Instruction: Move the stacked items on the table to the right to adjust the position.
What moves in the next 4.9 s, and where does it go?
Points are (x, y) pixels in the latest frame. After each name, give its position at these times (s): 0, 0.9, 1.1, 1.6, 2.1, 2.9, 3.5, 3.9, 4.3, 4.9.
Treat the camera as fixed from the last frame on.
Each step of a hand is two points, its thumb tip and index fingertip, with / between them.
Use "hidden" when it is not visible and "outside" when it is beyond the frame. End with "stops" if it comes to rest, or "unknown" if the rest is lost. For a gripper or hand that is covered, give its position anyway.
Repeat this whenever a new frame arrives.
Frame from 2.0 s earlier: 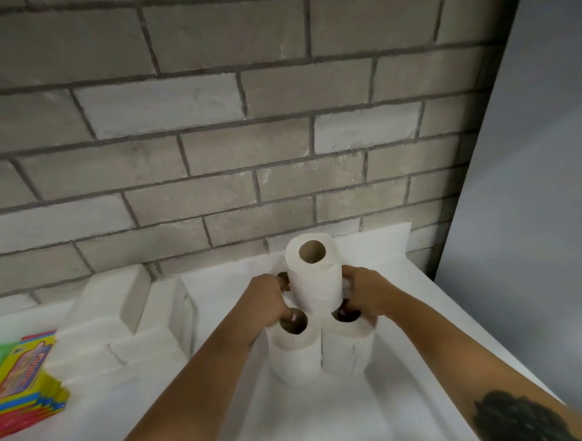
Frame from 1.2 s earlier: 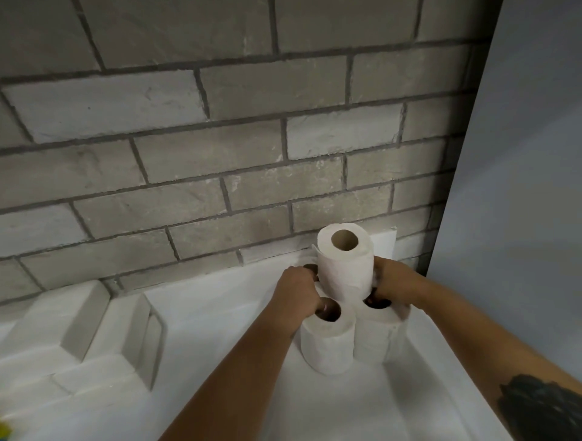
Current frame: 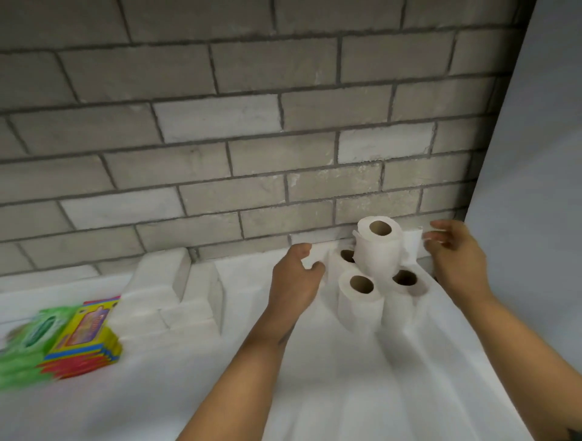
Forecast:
stack of white tissue packs: (166, 302) (166, 302) (166, 302) (169, 301) (192, 305) (262, 291) (268, 283) stops
left hand: (319, 261)/(310, 242) (130, 357)/(112, 329) (133, 357)/(116, 326) (138, 347)/(131, 326) (156, 360)/(158, 338) (228, 340)/(228, 317) (238, 330)/(238, 310) (242, 331)/(236, 310) (243, 334)/(237, 312) (188, 352)/(175, 329)
right hand: (431, 240)/(430, 224) (207, 331)/(220, 309) (197, 334)/(213, 307) (193, 336)/(201, 314) (204, 343)/(222, 308) (292, 323)/(289, 306) (297, 311)/(296, 291) (289, 321)/(296, 294) (288, 328)/(292, 295) (260, 334)/(270, 300)

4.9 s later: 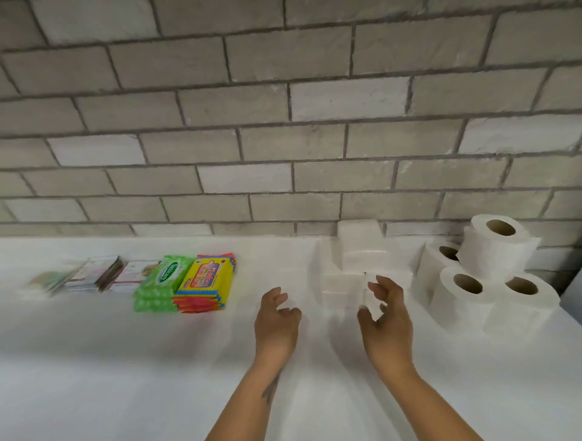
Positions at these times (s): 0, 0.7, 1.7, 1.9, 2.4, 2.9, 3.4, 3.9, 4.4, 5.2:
stack of yellow and red wipe packs: (205, 282) (205, 282) (208, 284) (220, 287) (257, 284) (268, 280) (269, 279) (276, 279) stops
left hand: (295, 312)/(282, 290) (177, 318)/(175, 298) (190, 324)/(196, 303) (198, 330)/(207, 310) (239, 327)/(248, 307) (260, 321)/(259, 306) (263, 301)/(270, 286) (269, 303)/(277, 287) (264, 304)/(269, 291) (126, 310)/(121, 298)
right hand: (363, 310)/(376, 279) (218, 311)/(237, 295) (210, 297)/(211, 289) (224, 301)/(223, 292) (263, 300)/(260, 291) (276, 293)/(273, 284) (275, 295)/(270, 279) (283, 295)/(281, 280) (282, 295)/(292, 277) (169, 310)/(186, 288)

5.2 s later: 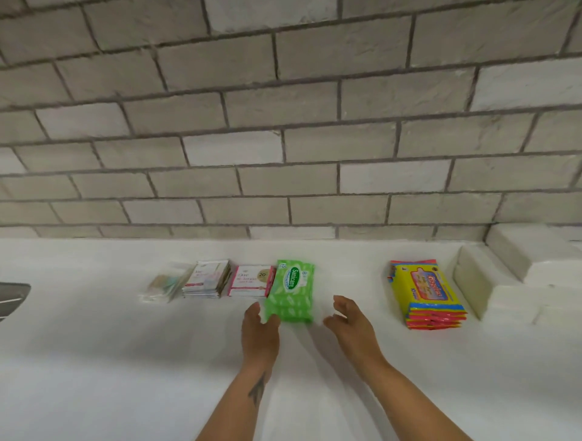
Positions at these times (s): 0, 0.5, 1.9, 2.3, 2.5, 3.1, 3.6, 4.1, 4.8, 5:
stack of green Sanicare wipe packs: (292, 290) (291, 288) (347, 313) (356, 298) (357, 294) stops
left hand: (274, 319)/(259, 305) (287, 308)/(292, 299) (340, 343)/(347, 302) unknown
right hand: (325, 321)/(332, 296) (291, 316)/(290, 295) (362, 342)/(349, 307) (358, 355)/(359, 316) (359, 356)/(361, 316) (354, 343)/(362, 307) (355, 310)/(353, 286) (274, 297)/(282, 278) (253, 287)/(257, 277) (256, 291)/(256, 277)

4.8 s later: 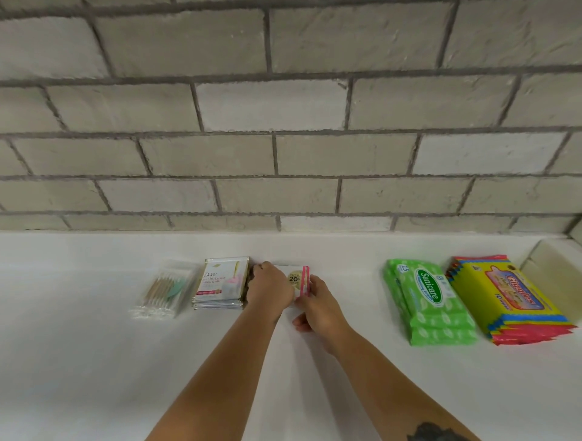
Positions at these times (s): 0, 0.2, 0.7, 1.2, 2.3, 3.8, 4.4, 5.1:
stack of pink-edged Dove sachets: (289, 282) (291, 281) (313, 294) (342, 295) (343, 285) stops
stack of gold-edged Dove sachets: (222, 282) (222, 282) (222, 282) (222, 282) (222, 282) (226, 281) (237, 306) (257, 328)
left hand: (277, 279)/(269, 271) (282, 282)/(267, 272) (300, 293)/(287, 285) (328, 286)/(316, 280) (330, 282)/(328, 276) (214, 277)/(207, 282) (225, 302)/(217, 308) (250, 375)/(229, 296)
right hand: (294, 297)/(295, 282) (298, 302)/(294, 282) (325, 326)/(315, 299) (359, 325)/(351, 299) (363, 305)/(355, 277) (227, 308)/(225, 288) (242, 344)/(233, 317) (270, 354)/(260, 308)

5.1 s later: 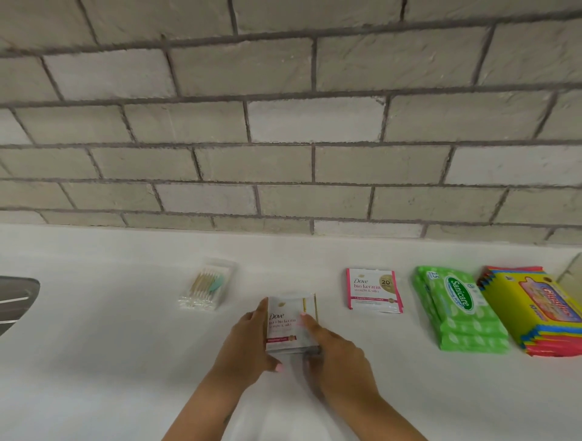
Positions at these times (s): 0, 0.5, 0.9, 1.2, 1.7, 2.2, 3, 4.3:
stack of gold-edged Dove sachets: (292, 323) (297, 309) (305, 288) stops
clear packs of cotton swabs: (206, 286) (206, 286) (206, 286) (206, 286) (206, 286) (206, 286) (211, 293) (236, 304)
left hand: (285, 366)/(266, 292) (290, 329)/(281, 281) (295, 308)/(288, 267) (295, 304)/(288, 264) (296, 302)/(286, 262) (231, 268)/(229, 252) (190, 293)/(194, 304) (226, 330)/(219, 288)
right hand: (305, 346)/(297, 303) (308, 326)/(302, 296) (319, 306)/(311, 280) (321, 300)/(313, 274) (323, 299)/(313, 271) (264, 297)/(263, 268) (205, 317)/(216, 287) (224, 354)/(226, 328)

